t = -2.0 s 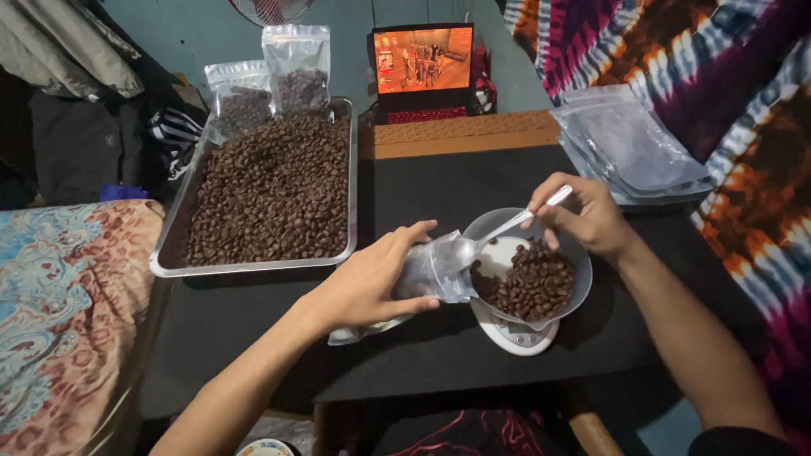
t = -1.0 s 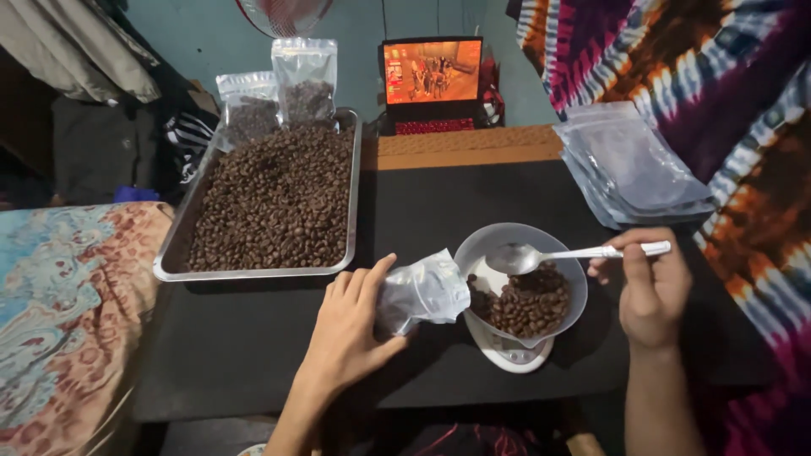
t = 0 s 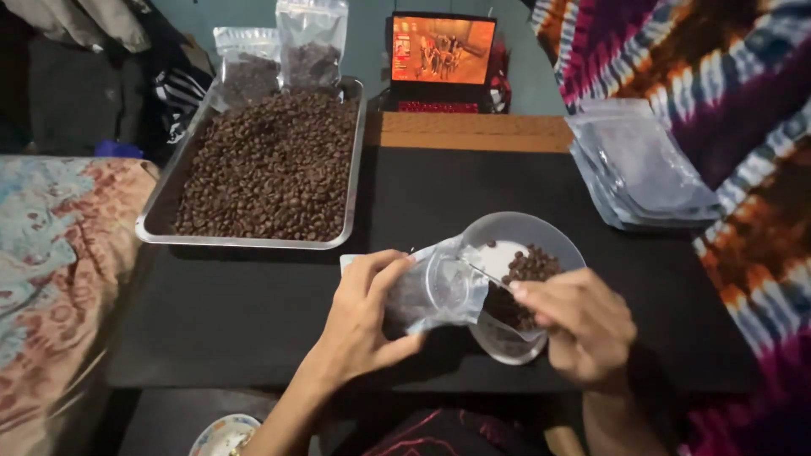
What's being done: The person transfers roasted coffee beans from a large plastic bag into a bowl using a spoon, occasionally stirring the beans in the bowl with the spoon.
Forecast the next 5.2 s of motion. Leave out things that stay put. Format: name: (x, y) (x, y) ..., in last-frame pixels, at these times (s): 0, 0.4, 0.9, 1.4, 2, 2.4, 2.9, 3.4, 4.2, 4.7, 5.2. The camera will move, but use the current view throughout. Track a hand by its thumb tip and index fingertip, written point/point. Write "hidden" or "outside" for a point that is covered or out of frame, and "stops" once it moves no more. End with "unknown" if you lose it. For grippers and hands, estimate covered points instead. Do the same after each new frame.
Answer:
metal spoon: (494, 280) (524, 278) (559, 277) (591, 275) (557, 244) (556, 237) (567, 248) (584, 257) (549, 245) (534, 265) (534, 265)
clear silver zip pouch with some coffee beans: (426, 289) (432, 293) (431, 294) (410, 278) (416, 287) (417, 289) (424, 292) (404, 287) (321, 247) (267, 239) (244, 235)
left hand: (427, 329)/(410, 261) (435, 330)/(408, 264) (427, 334)/(416, 264) (419, 313)/(395, 250) (422, 328)/(399, 258) (422, 326)/(397, 262) (433, 350)/(401, 255) (371, 331)/(370, 270) (346, 291)/(319, 248) (310, 281)/(272, 240) (286, 280)/(242, 235)
right hand: (546, 313)/(522, 294) (489, 333)/(467, 325) (509, 311)/(487, 303) (670, 258)/(643, 260) (598, 222)/(599, 230) (603, 220)/(595, 228) (616, 222)/(606, 232) (648, 230)/(626, 240) (587, 222)/(585, 228) (412, 347)/(382, 304) (402, 337)/(388, 329)

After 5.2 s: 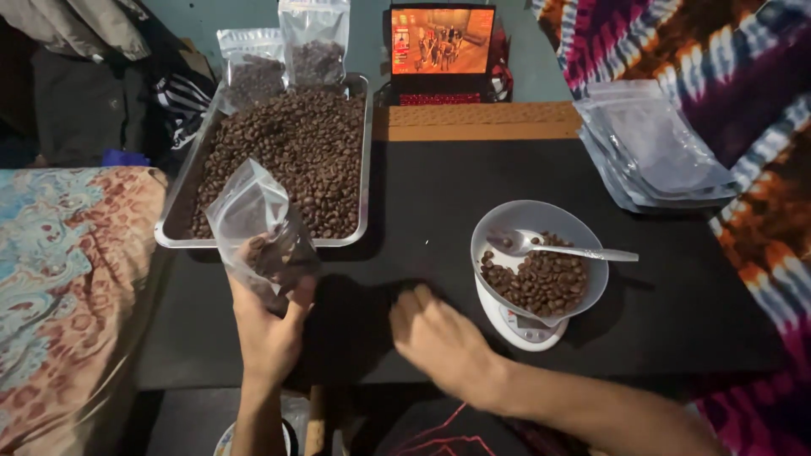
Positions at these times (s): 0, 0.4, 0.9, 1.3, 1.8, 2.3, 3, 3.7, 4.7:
metal spoon: (558, 250) (558, 250) (558, 250) (558, 250) (558, 250) (558, 250) (558, 250) (592, 227) (611, 247)
clear silver zip pouch with some coffee beans: (261, 236) (238, 238) (283, 233) (288, 224) (268, 230) (267, 228) (415, 281) (449, 277) (455, 269)
left hand: (305, 278)/(259, 236) (289, 271)/(244, 236) (315, 274)/(279, 244) (324, 266)/(275, 235) (303, 275)/(257, 245) (304, 272)/(261, 243) (389, 323)/(374, 265) (443, 313)/(405, 260) (435, 308)/(410, 251)
right hand: (420, 329)/(405, 322) (421, 243)/(412, 246) (377, 242)/(382, 236) (369, 275)/(371, 280) (356, 280)/(348, 280) (364, 285)/(365, 290) (579, 257)/(586, 221) (631, 217)/(615, 218) (644, 232)/(629, 238)

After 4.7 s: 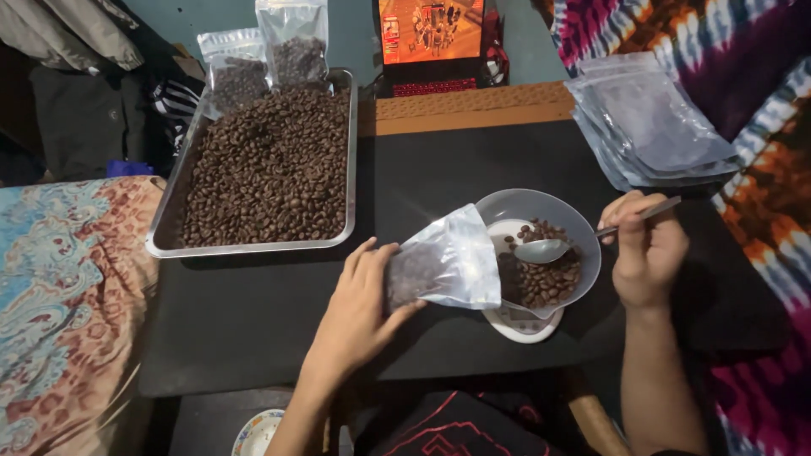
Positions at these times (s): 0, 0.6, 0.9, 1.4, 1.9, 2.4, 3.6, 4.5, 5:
metal spoon: (596, 234) (569, 234) (551, 233) (556, 228) (557, 240) (547, 247) (565, 215) (544, 249) (594, 230)
left hand: (422, 304)/(395, 248) (408, 302)/(385, 257) stops
right hand: (630, 217)/(617, 223) (601, 216)/(592, 225) (589, 219)/(567, 224) (608, 207)/(584, 215) (619, 231)/(596, 230) (604, 249)/(589, 237) (619, 197)/(601, 202) (592, 260)/(575, 243) (654, 206)/(637, 216)

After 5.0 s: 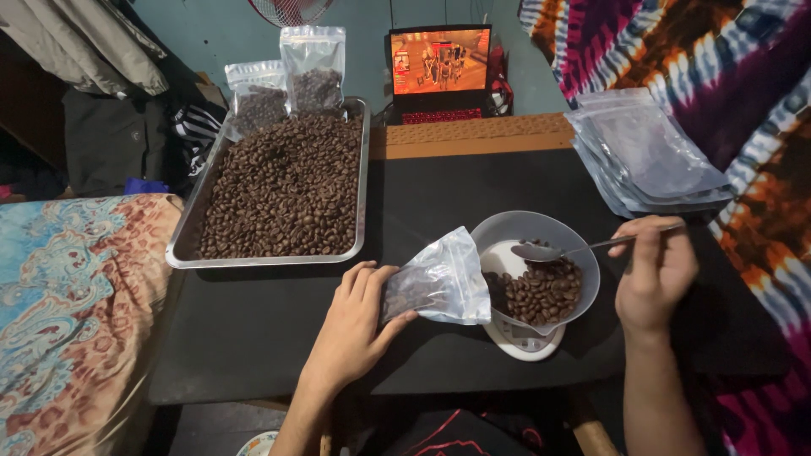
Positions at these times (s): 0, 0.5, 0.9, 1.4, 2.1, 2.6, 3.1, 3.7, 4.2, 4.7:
metal spoon: (593, 246) (580, 241) (581, 233) (576, 225) (548, 252) (578, 253) (561, 253) (549, 250) (559, 234) (556, 250)
right hand: (650, 225)/(635, 235) (631, 220)/(621, 230) (628, 218)/(615, 222) (632, 218)/(614, 216) (606, 254)/(583, 247) (641, 232)/(623, 236) (607, 224)/(594, 237) (588, 233)/(576, 235) (604, 223)/(591, 224) (614, 243)/(595, 240)

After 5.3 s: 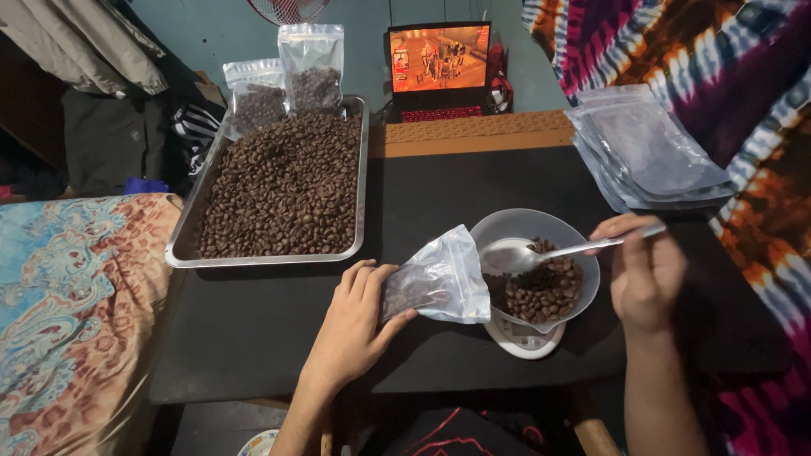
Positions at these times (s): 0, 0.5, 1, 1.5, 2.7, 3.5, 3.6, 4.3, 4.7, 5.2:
metal spoon: (570, 250) (573, 257) (561, 235) (569, 225) (570, 252) (578, 255) (588, 250) (585, 241) (576, 236) (571, 230)
right hand: (631, 235)/(612, 237) (623, 221)/(609, 236) (603, 218)/(593, 218) (615, 215)/(605, 212) (628, 237)/(609, 240) (615, 218)/(606, 228) (637, 218)/(631, 222) (642, 221)/(623, 234) (618, 219)/(602, 231) (626, 217)/(603, 226)

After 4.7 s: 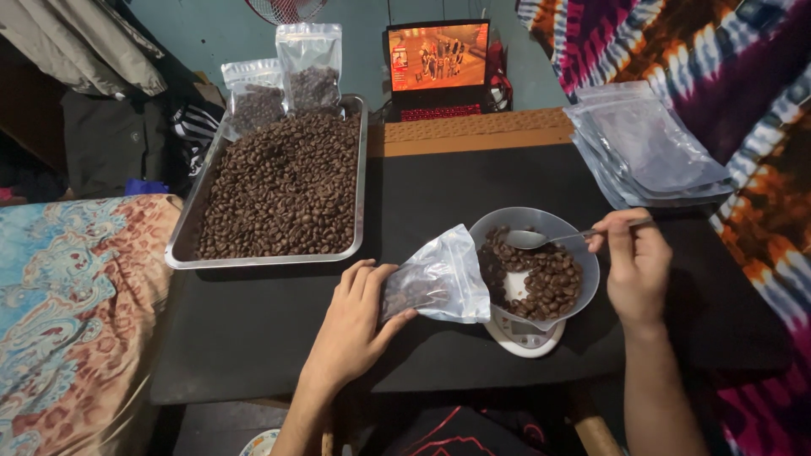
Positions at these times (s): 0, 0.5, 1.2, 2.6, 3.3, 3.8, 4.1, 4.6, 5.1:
metal spoon: (575, 234) (570, 228) (547, 257) (573, 227) (581, 224) (562, 250) (570, 249) (550, 256) (575, 241)
right hand: (617, 217)/(601, 229) (625, 215)/(603, 224) (603, 269)/(578, 258) (621, 213)/(603, 220) (637, 218)/(616, 221) (619, 248)/(594, 246) (635, 244)/(609, 243) (606, 274)/(579, 261) (627, 219)/(611, 230)

